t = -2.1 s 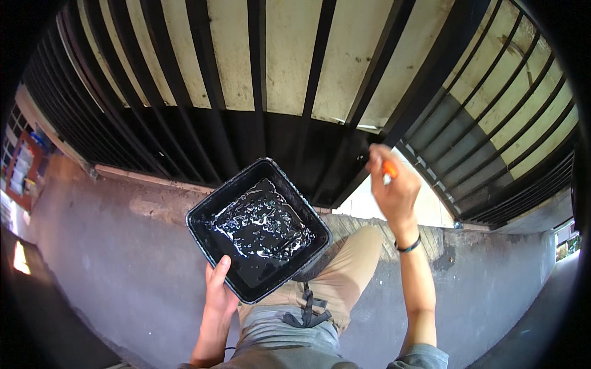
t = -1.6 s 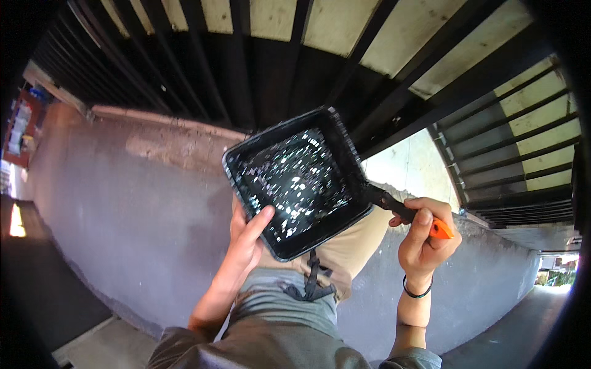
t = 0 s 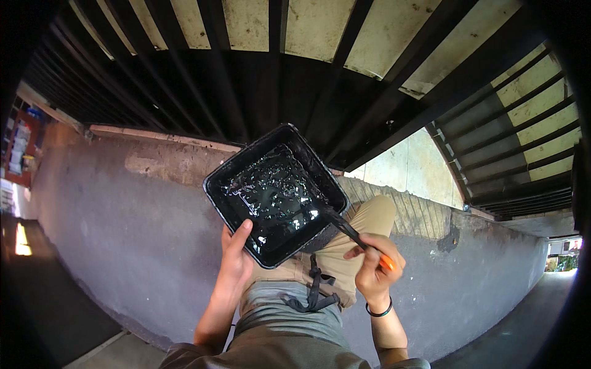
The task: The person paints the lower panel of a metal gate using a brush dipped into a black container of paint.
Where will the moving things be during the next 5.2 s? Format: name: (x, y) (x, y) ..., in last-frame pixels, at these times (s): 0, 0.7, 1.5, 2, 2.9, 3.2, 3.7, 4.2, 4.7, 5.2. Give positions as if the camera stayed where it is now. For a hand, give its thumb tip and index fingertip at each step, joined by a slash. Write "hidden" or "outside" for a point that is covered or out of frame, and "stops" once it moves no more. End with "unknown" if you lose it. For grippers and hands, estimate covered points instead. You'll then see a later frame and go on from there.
black square paint container: (275, 196) (260, 200) (267, 177) (233, 188) (227, 178) (228, 177) (223, 181) (224, 179) (229, 178) (233, 176)
paintbrush with orange-tipped handle: (355, 236) (342, 232) (349, 201) (355, 169) (339, 144) (403, 86) (394, 88) (341, 117) (383, 86) (400, 27)
left hand: (248, 220)/(248, 204) (234, 230)/(233, 214) (231, 192)/(241, 182) (201, 207)/(209, 193) (196, 198)/(206, 185) (197, 198)/(205, 186) (196, 199)/(206, 188) (202, 202)/(209, 189) (219, 216)/(208, 189) (225, 216)/(211, 186)
right hand: (370, 248)/(364, 234) (350, 244)/(347, 233) (360, 200)/(352, 195) (399, 188)/(381, 173) (335, 152)/(335, 143) (408, 104)/(404, 85) (412, 101)/(406, 84) (350, 129)/(347, 114) (409, 108)/(397, 82) (410, 77)/(386, 39)

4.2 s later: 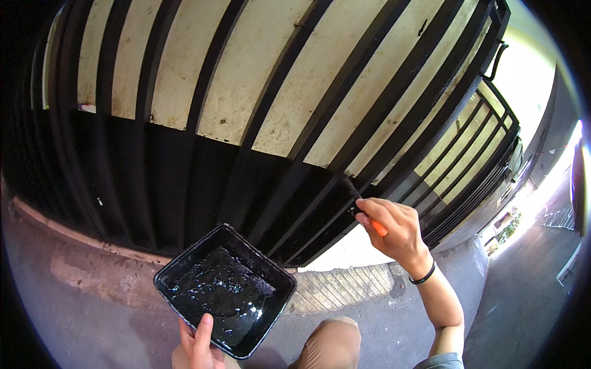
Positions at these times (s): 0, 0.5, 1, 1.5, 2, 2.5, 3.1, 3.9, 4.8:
paintbrush with orange-tipped handle: (359, 201) (389, 173) (404, 137) (436, 110) (344, 221) (321, 241) (323, 244) (404, 153) (353, 177)
left hand: (209, 320)/(201, 306) (221, 334)/(201, 306) (226, 333)/(203, 303) (214, 333)/(194, 307) (200, 321)/(193, 303) (202, 322)/(192, 303) (199, 325)/(193, 307) (214, 317)/(196, 299) (214, 317)/(196, 298)
right hand: (364, 209)/(369, 196) (404, 182)/(402, 169) (405, 164)/(403, 145) (424, 119)/(426, 108) (341, 223)/(344, 212) (323, 246)/(326, 238) (318, 245)/(320, 237) (396, 167)/(397, 156) (353, 189)/(352, 178)

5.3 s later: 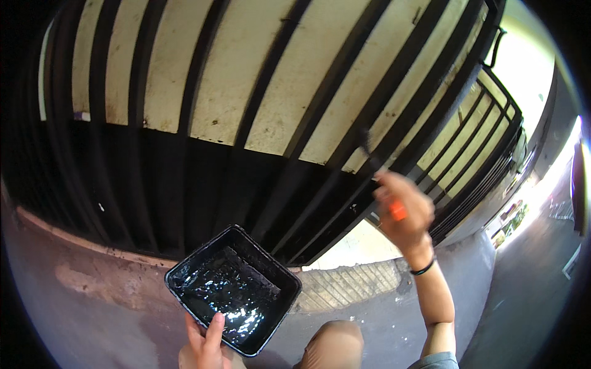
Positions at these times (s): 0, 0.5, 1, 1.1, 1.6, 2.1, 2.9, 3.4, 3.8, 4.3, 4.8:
black square paint container: (233, 290) (242, 290) (246, 289) (247, 289) (247, 288) (247, 287) (244, 289) (246, 289) (240, 290) (238, 291) (253, 295)
paintbrush with orange-tipped handle: (380, 173) (402, 186) (393, 203) (410, 174) (390, 207) (395, 183) (381, 239) (372, 270) (356, 274) (345, 273) (346, 287)
right hand: (381, 192)/(385, 179) (410, 190)/(410, 181) (397, 205)/(398, 197) (419, 178)/(416, 170) (394, 208)/(394, 201) (390, 207)/(394, 192) (378, 249)/(384, 240) (394, 267)/(380, 268) (392, 283)/(372, 272) (384, 284)/(368, 274) (386, 288)/(368, 284)

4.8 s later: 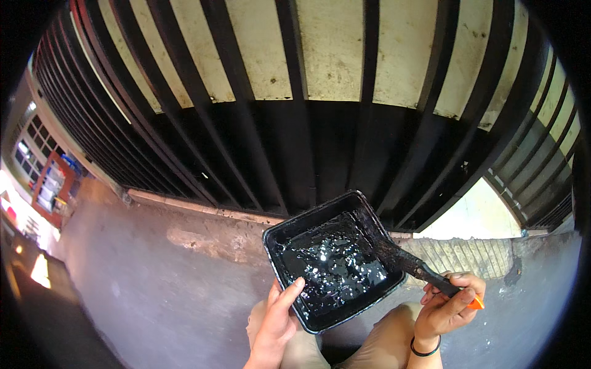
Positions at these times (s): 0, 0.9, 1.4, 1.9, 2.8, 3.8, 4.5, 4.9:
black square paint container: (334, 261) (343, 258) (337, 255) (307, 269) (225, 254) (206, 260) (190, 265) (190, 266)
paintbrush with orange-tipped handle: (428, 276) (431, 283) (434, 291) (394, 303) (344, 322) (352, 291) (360, 278) (364, 281)
left hand: (298, 280)/(299, 265) (300, 266)/(318, 264) (284, 267)/(292, 261) (260, 282)/(274, 263) (193, 287)/(201, 270) (185, 287)/(194, 273) (183, 291)/(184, 280) (183, 291)/(186, 279)
right hand: (471, 294)/(457, 278) (460, 297)/(442, 279) (444, 305)/(434, 288) (392, 313)/(400, 294) (342, 346)/(349, 315) (387, 300)/(382, 280) (397, 280)/(390, 265) (398, 281)/(391, 267)

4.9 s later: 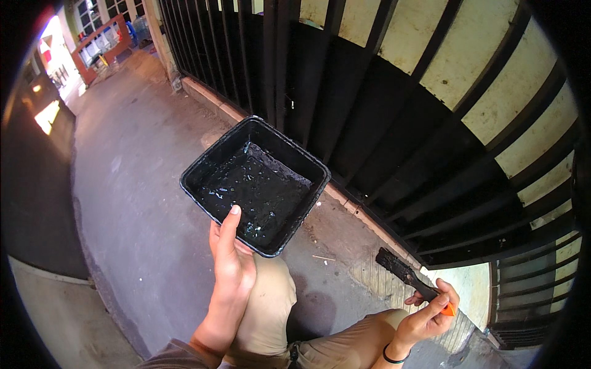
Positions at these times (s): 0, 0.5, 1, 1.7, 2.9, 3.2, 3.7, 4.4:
black square paint container: (255, 185) (258, 183) (264, 182) (307, 187) (397, 254) (396, 252) (400, 260) (414, 267)
paintbrush with orange-tipped handle: (416, 283) (418, 288) (424, 305) (449, 312) (455, 311) (459, 321) (445, 323) (510, 326)
left hand: (232, 209)/(239, 197) (228, 204)/(236, 194) (232, 204)/(237, 191) (274, 213)/(271, 195) (374, 269)/(373, 249) (370, 261)/(372, 246) (372, 270)/(373, 248) (391, 271)/(392, 256)
right hand: (446, 296)/(439, 282) (434, 297)/(430, 286) (426, 307)/(432, 298) (458, 318)/(457, 309) (465, 312)/(463, 313) (464, 324)/(463, 321) (433, 333)/(447, 329) (510, 343)/(510, 332)

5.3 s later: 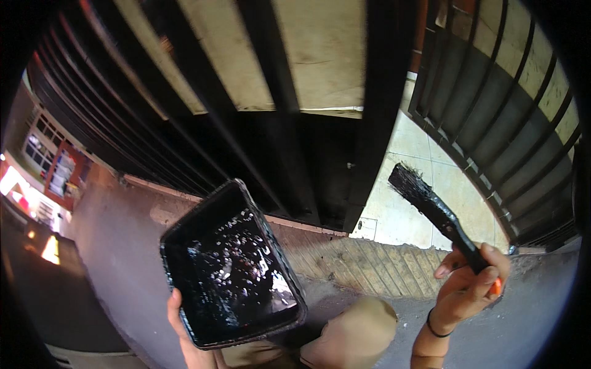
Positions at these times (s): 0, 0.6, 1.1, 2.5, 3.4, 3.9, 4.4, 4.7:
black square paint container: (233, 268) (174, 232) (177, 231) (179, 233) stops
paintbrush with orange-tipped handle: (448, 226) (335, 204) (344, 171) (325, 160) (336, 166) (335, 174) (316, 181) (335, 156)
left hand: (168, 288)/(190, 267) (136, 248)/(154, 234) (139, 245)/(159, 232) (138, 246)/(161, 234) (138, 244)/(162, 234) (138, 246)/(162, 236) (139, 251)/(158, 236) (137, 247)/(161, 236)
right hand: (493, 279)/(487, 243) (324, 233)/(332, 215) (332, 193)/(346, 182) (315, 169)/(327, 157) (324, 175)/(339, 167) (327, 180)/(344, 177) (309, 191)/(322, 180) (324, 168)/(341, 156)

